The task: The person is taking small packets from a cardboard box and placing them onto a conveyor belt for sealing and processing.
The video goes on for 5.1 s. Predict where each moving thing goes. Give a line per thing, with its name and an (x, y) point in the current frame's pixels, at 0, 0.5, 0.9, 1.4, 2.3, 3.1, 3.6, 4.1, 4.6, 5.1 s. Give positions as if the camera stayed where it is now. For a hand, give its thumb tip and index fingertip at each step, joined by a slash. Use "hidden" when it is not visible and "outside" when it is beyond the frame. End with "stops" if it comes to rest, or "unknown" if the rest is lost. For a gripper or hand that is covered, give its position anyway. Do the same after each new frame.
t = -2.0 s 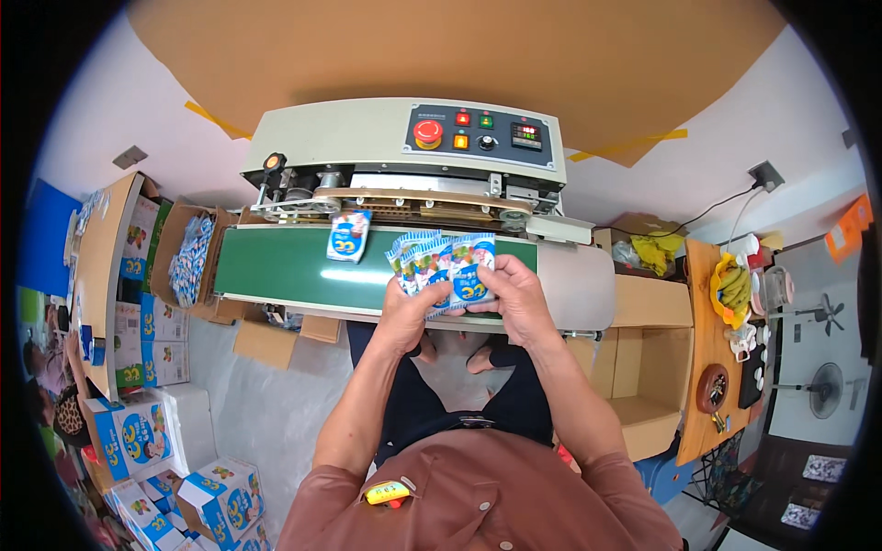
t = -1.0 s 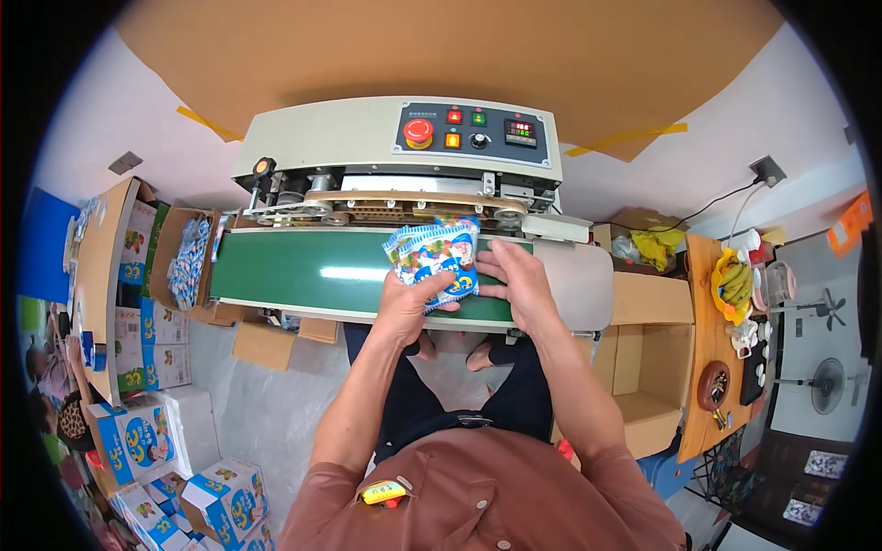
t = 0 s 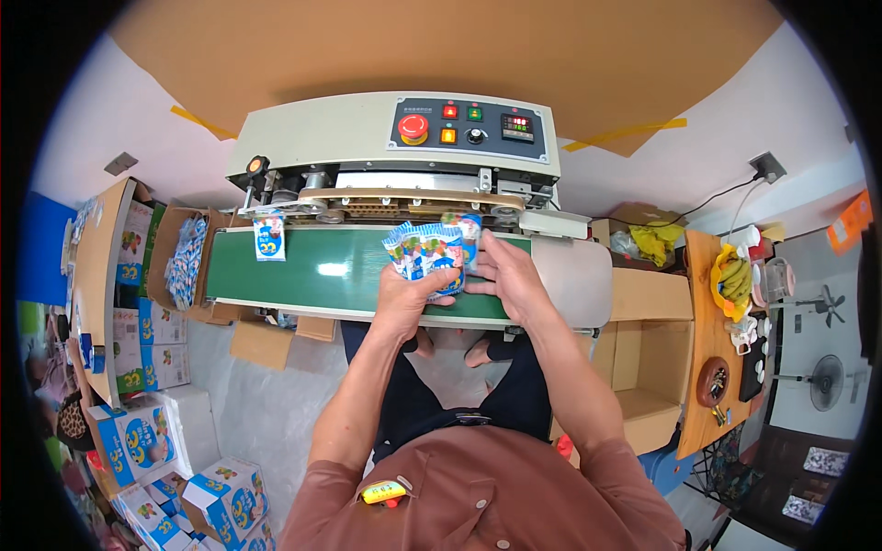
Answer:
bunch of blue snack packets: (426, 258) (442, 258) (425, 258) (456, 262) (477, 267) (478, 239) (478, 239) (478, 239) hidden hidden
blue snack packet: (463, 233) (358, 236) (358, 236) (358, 236) hidden hidden hidden hidden hidden hidden
blue snack packet: hidden (532, 261) (502, 245) (402, 239) (402, 239) hidden hidden hidden hidden hidden
blue snack packet: hidden hidden hidden (501, 257) (284, 236) (284, 236) (284, 236) hidden hidden hidden
left hand: (454, 269)/(447, 253) (460, 265)/(464, 252) (449, 263)/(449, 251) (479, 275)/(480, 264) (489, 288)/(491, 282) (462, 309)/(469, 306) (492, 365)/(495, 364) stops
right hand: (484, 238)/(470, 241) (543, 255)/(532, 247) (515, 235)/(506, 234) (501, 268)/(487, 258) (487, 269)/(477, 264) (515, 260)/(509, 251) (604, 361)/(612, 354) (578, 324)/(594, 317) (595, 333)/(605, 331) (586, 338)/(599, 332)

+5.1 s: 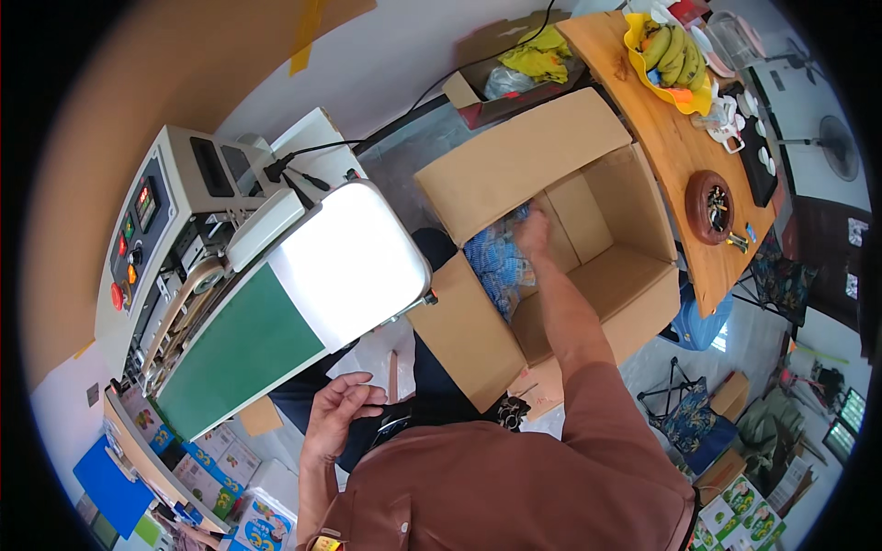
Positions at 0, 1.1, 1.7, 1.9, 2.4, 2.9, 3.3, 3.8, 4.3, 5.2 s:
bunch of blue snack packets: (521, 216) (287, 386) (270, 379) (271, 384) (245, 387) (234, 388) (223, 385) (219, 371) stops
blue snack packet: hidden hidden hidden hidden (261, 385) (249, 311) (233, 305) (184, 347) (184, 347) hidden
blue snack packet: hidden hidden hidden hidden hidden hidden hidden hidden (251, 331) (194, 334)
right hand: (514, 220)/(526, 202) (319, 397)/(290, 336) (304, 388)/(303, 365) (311, 389)/(320, 374) (297, 341)/(300, 326) (286, 278)/(287, 261) (262, 277)/(263, 266) (254, 345)/(256, 327) (268, 307)/(265, 294) (245, 309)/(253, 300)

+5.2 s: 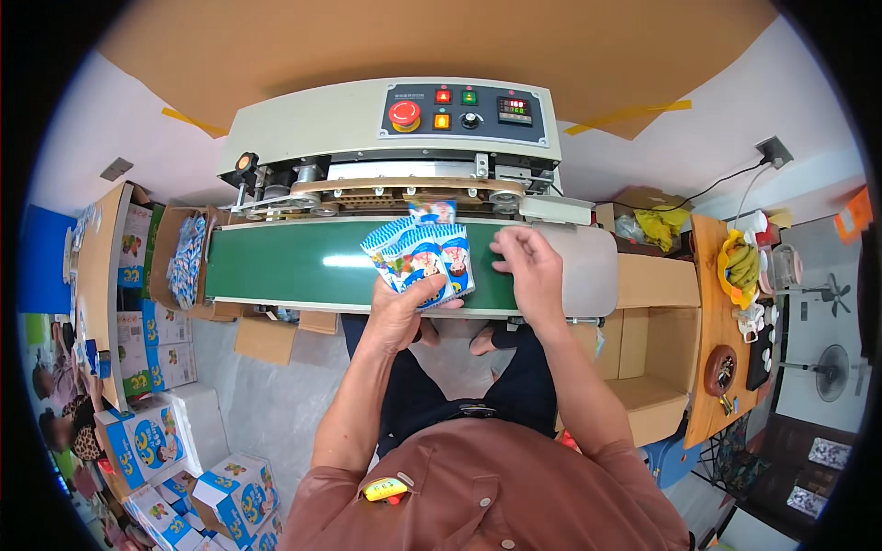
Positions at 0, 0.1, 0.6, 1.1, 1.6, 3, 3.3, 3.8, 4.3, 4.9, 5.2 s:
blue snack packet: hidden hidden (492, 257) (538, 233) (510, 229) (261, 235) (261, 235) hidden hidden hidden hidden
blue snack packet: hidden hidden hidden hidden hidden (486, 260) (494, 261) (521, 232) (436, 211) stops
left hand: (444, 278)/(440, 251) (448, 280)/(444, 252) (456, 281)/(445, 252) (448, 270)/(441, 244) (445, 272)/(440, 247) (455, 282)/(438, 250) (452, 280)/(437, 248) (445, 273)/(438, 246) (465, 271)/(449, 242) stops
right hand: (497, 238)/(492, 238) (490, 257)/(489, 252) (503, 263)/(498, 253) (538, 237)/(532, 230) (510, 226)/(505, 226) (485, 277)/(486, 267) (494, 272)/(488, 261) (525, 230)/(515, 229) (498, 249)/(498, 244) (496, 268)/(488, 266) (498, 262)/(485, 261)

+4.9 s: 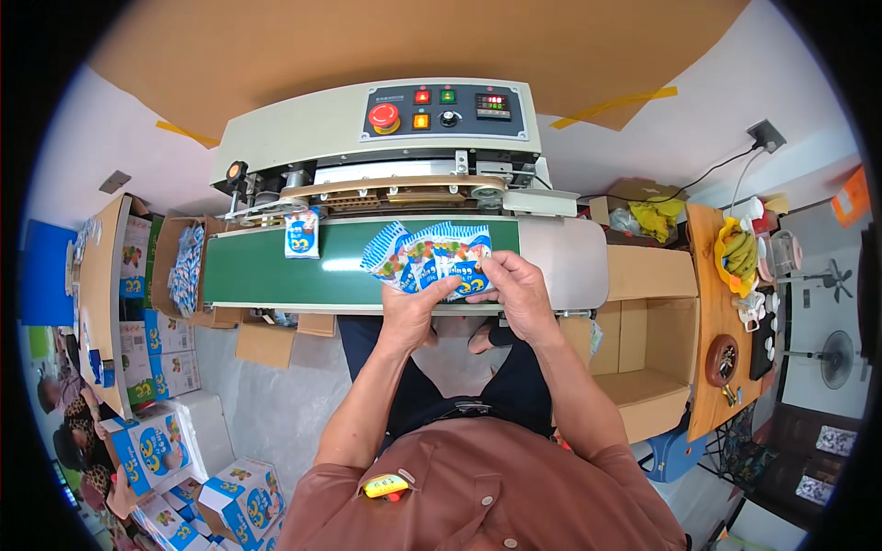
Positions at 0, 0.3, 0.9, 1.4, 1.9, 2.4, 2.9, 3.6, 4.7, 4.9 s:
bunch of blue snack packets: (418, 259) (411, 259) (402, 249) (407, 245) (411, 245) (405, 241) (420, 246) (433, 238) (451, 239) (438, 240)
blue snack packet: (471, 258) (474, 254) (520, 233) (468, 219) (361, 225) (361, 225) (361, 225) hidden hidden hidden
blue snack packet: hidden hidden hidden hidden (520, 241) (473, 227) (361, 226) (361, 226) hidden hidden
blue snack packet: hidden hidden hidden hidden hidden hidden (517, 234) (236, 232) stops
blue snack packet: hidden hidden hidden hidden hidden hidden hidden (462, 243) (402, 227) (402, 227)
blue snack packet: hidden hidden hidden hidden hidden hidden hidden hidden (493, 238) (519, 226)
left hand: (455, 278)/(439, 252) (451, 273)/(436, 249) (427, 259)/(406, 236) (437, 256)/(417, 233) (443, 252)/(438, 236) (433, 252)/(429, 234) (441, 255)/(447, 243) (458, 260)/(452, 239) (482, 267)/(480, 260) (457, 251)/(470, 258)
right hand: (485, 263)/(478, 262) (487, 258)/(475, 257) (539, 239)/(527, 235) (495, 218)/(486, 218) (527, 238)/(516, 234) (496, 216)/(486, 219) (527, 237)/(517, 230) (496, 234)/(480, 230) (500, 251)/(488, 245) (528, 233)/(517, 230)

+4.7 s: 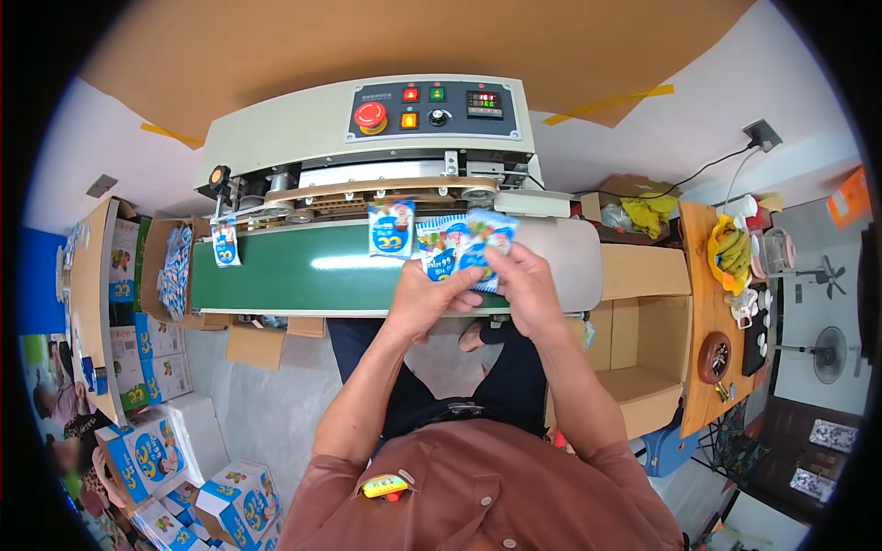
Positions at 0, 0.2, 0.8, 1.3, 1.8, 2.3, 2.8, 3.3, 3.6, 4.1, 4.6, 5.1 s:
bunch of blue snack packets: (442, 248) (429, 248) (465, 257) (477, 227) (441, 236) (441, 236) hidden hidden hidden hidden hidden hidden
blue snack packet: (487, 245) (514, 233) (307, 236) (307, 236) (307, 236) hidden hidden hidden hidden hidden hidden hidden
bunch of clear candy packets: hidden hidden hidden hidden hidden hidden hidden (603, 330) (655, 338) (576, 275) (495, 268) (441, 259)
left hand: (474, 270)/(472, 262) (448, 254)/(461, 260) (485, 287)/(488, 291) (469, 297)/(475, 308) (473, 348)/(477, 356) (459, 371)/(460, 376) (464, 363)/(465, 367) (498, 361)/(497, 355) (571, 343)/(584, 290) (544, 294)/(551, 262) (509, 293)/(512, 272) (465, 265)/(466, 248)
right hand: (492, 253)/(480, 246) (521, 234)/(510, 231) (488, 252)/(476, 248) (488, 223)/(479, 222) (637, 324)/(634, 314) (581, 347)/(582, 317) (575, 344)/(575, 326) (598, 345)/(603, 334) (627, 344)/(638, 326) (564, 296)/(569, 266) (525, 283)/(509, 264) (526, 247)/(518, 235)

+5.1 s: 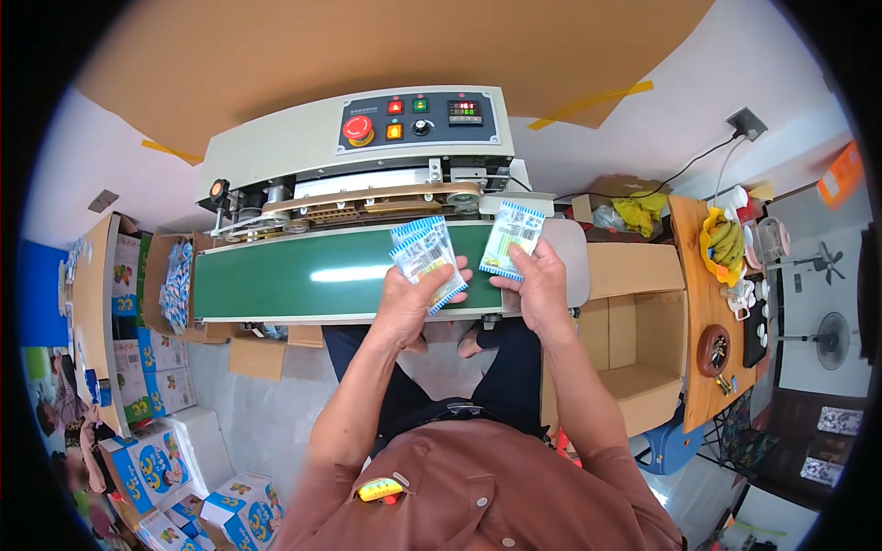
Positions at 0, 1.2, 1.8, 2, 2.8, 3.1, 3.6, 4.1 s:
bunch of clear candy packets: (429, 262) (417, 244) (395, 242) (406, 245) (428, 246) (487, 226) (434, 230) (434, 230)
clear candy packet: (513, 240) (219, 237) (219, 237) (219, 237) hidden hidden hidden hidden
clear candy packet: hidden (508, 242) (433, 216) (433, 216) (433, 216) (433, 216) hidden hidden
clear candy packet: hidden hidden hidden (457, 248) (275, 245) stops
left hand: (452, 267)/(453, 251) (441, 260)/(444, 248) (421, 258)/(425, 247) (438, 260)/(443, 253) (459, 277)/(463, 279) (466, 292)/(472, 298) (451, 310)/(460, 311) (475, 352)/(479, 348)
right hand: (511, 247)/(503, 237) (508, 245)/(497, 238) (462, 226)/(448, 225) (469, 254)/(457, 250) (467, 253)/(456, 253) (502, 239)/(492, 238) (497, 239)/(489, 238) (583, 367)/(585, 344)

